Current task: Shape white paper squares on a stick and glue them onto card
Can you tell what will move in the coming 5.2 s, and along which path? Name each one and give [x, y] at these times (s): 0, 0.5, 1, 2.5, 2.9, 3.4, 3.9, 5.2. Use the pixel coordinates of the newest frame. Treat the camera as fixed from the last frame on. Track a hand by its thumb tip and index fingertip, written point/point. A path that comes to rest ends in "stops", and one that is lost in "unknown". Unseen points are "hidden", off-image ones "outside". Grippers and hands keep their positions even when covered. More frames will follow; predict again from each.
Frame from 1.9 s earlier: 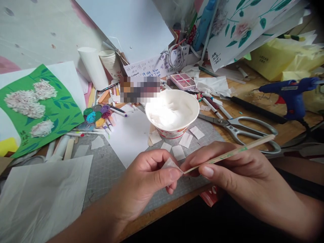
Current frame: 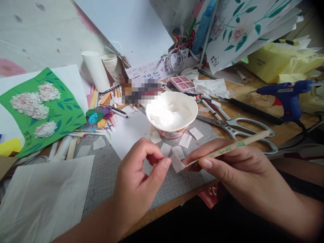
thin wooden stick: [227, 149] [225, 158] [244, 94] [202, 147] [207, 138] [216, 153] [223, 160] [233, 173]
small white paper square: [177, 163] [175, 159] [158, 143] hidden hidden hidden hidden hidden
small white paper square: [185, 140] [185, 140] [185, 140] [184, 142] [184, 140] [174, 173] [174, 176] [174, 180]
left hand: [164, 160]/[162, 164] [175, 167]/[173, 176] [153, 150]/[151, 161] [169, 163]/[174, 164] [165, 161]/[173, 152] [177, 166]/[174, 171] [175, 172]/[177, 177] [179, 181]/[176, 184]
right hand: [198, 163]/[188, 164] [193, 170]/[182, 171] [207, 106]/[201, 107] [190, 151]/[187, 153] [192, 145]/[188, 147] [191, 168]/[186, 165] [189, 176]/[180, 176] [197, 189]/[189, 188]

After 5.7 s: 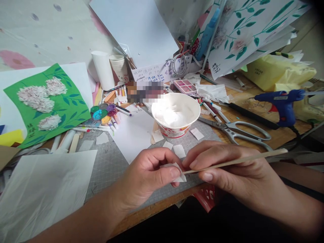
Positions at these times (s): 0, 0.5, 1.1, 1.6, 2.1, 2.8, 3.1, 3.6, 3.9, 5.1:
thin wooden stick: [235, 161] [235, 161] [237, 161] [236, 162] [239, 163] [232, 158] [231, 159] [228, 154] [225, 160] [247, 146]
small white paper square: [178, 173] [178, 173] [178, 172] [178, 174] [179, 172] [179, 171] [178, 171] [176, 164] [177, 165] [185, 155]
left hand: [182, 172]/[181, 176] [183, 173]/[182, 177] [184, 173]/[181, 175] [183, 173]/[181, 177] [184, 173]/[182, 173] [184, 168]/[177, 170] [183, 168]/[176, 171] [173, 161]/[169, 163] [183, 182]/[171, 182] [167, 156]/[163, 172]
right hand: [200, 177]/[193, 174] [199, 177]/[193, 176] [199, 176]/[193, 175] [200, 178]/[194, 179] [199, 177]/[191, 176] [196, 174]/[196, 181] [196, 174]/[194, 179] [194, 167]/[191, 173] [191, 169]/[187, 176] [207, 153]/[203, 160]

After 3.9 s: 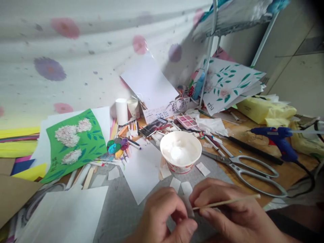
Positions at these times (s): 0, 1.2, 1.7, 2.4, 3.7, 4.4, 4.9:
thin wooden stick: [226, 202] [242, 189] [261, 177] [226, 191] [232, 201] [236, 208] [235, 206]
small white paper square: [188, 206] [194, 195] [218, 188] [184, 204] [185, 206] [188, 211] [187, 212]
left hand: [195, 226]/[183, 226] [177, 195]/[175, 214] [175, 153]/[176, 152] [195, 208]/[192, 206] [196, 210]/[194, 215] [200, 220]/[195, 224] [200, 220]/[194, 226]
right hand: [200, 211]/[197, 218] [212, 194]/[210, 202] [233, 184]/[234, 196] [203, 204]/[202, 211] [206, 213]/[200, 210] [205, 217]/[198, 214] [203, 215]/[196, 212]

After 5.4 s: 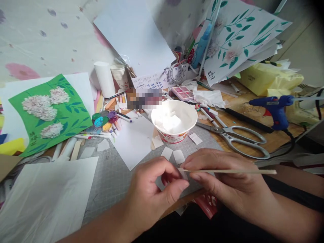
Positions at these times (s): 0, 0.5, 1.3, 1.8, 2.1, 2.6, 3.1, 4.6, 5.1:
thin wooden stick: [229, 171] [225, 165] [258, 139] [214, 109] [221, 116] [207, 133] [212, 149] [243, 163] [248, 164]
small white paper square: [183, 174] [181, 171] [217, 155] [188, 114] hidden hidden hidden hidden hidden
small white paper square: [195, 138] [195, 138] [195, 138] [195, 138] [195, 138] [195, 136] [184, 170] [184, 170] [188, 169]
left hand: [182, 179]/[177, 187] [174, 168]/[174, 178] [202, 172]/[198, 146] [191, 166]/[189, 176] [166, 150]/[167, 159] [172, 155]/[172, 165] [192, 171]/[186, 166] [192, 170]/[191, 173] [181, 169]/[178, 166]
right hand: [193, 176]/[186, 175] [191, 170]/[184, 169] [222, 152]/[224, 150] [196, 114]/[192, 114] [204, 125]/[201, 129] [199, 140]/[196, 143] [198, 163]/[194, 166] [205, 174]/[200, 171] [206, 173]/[202, 170]

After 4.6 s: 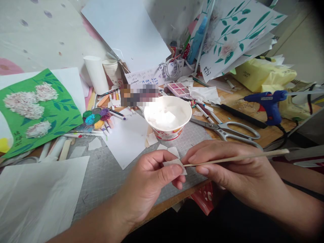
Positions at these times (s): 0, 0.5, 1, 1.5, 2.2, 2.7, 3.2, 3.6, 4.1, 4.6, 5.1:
thin wooden stick: [236, 158] [241, 159] [235, 171] [243, 160] [255, 142] [238, 155] [245, 162] [244, 161] [245, 162] [246, 163] [249, 164]
small white paper square: [176, 167] [180, 166] [178, 170] [178, 161] [194, 161] [178, 172] [181, 174] stops
left hand: [184, 167]/[183, 170] [174, 166]/[170, 163] [182, 175]/[175, 184] [166, 157]/[166, 169] [155, 146]/[157, 139] [183, 167]/[180, 173] [184, 168]/[183, 176] [186, 168]/[183, 175] [185, 169]/[182, 177] [183, 167]/[182, 175] [187, 169]/[184, 175]
right hand: [197, 171]/[191, 167] [198, 169]/[194, 167] [194, 180]/[185, 176] [197, 164]/[192, 163] [214, 156]/[209, 157] [202, 170]/[197, 170] [203, 177]/[198, 175] [202, 178]/[197, 176] stops

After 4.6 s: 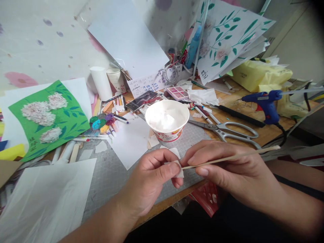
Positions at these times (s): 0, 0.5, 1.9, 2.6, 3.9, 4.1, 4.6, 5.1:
thin wooden stick: [231, 157] [234, 158] [234, 161] [230, 167] [225, 157] [236, 149] [249, 144] [227, 158]
small white paper square: [177, 169] [178, 170] [177, 164] [178, 163] [177, 159] [183, 153] [194, 154] [178, 172]
left hand: [181, 164]/[180, 171] [184, 166]/[182, 172] [172, 164]/[172, 173] [172, 161]/[173, 170] [168, 158]/[164, 163] [153, 141]/[152, 147] [157, 133]/[161, 121] [184, 171]/[179, 176]
right hand: [195, 173]/[191, 171] [197, 173]/[192, 171] [195, 172]/[187, 168] [194, 170]/[186, 170] [196, 162]/[188, 163] [204, 155]/[198, 156] [215, 153]/[208, 160] [195, 174]/[197, 185]

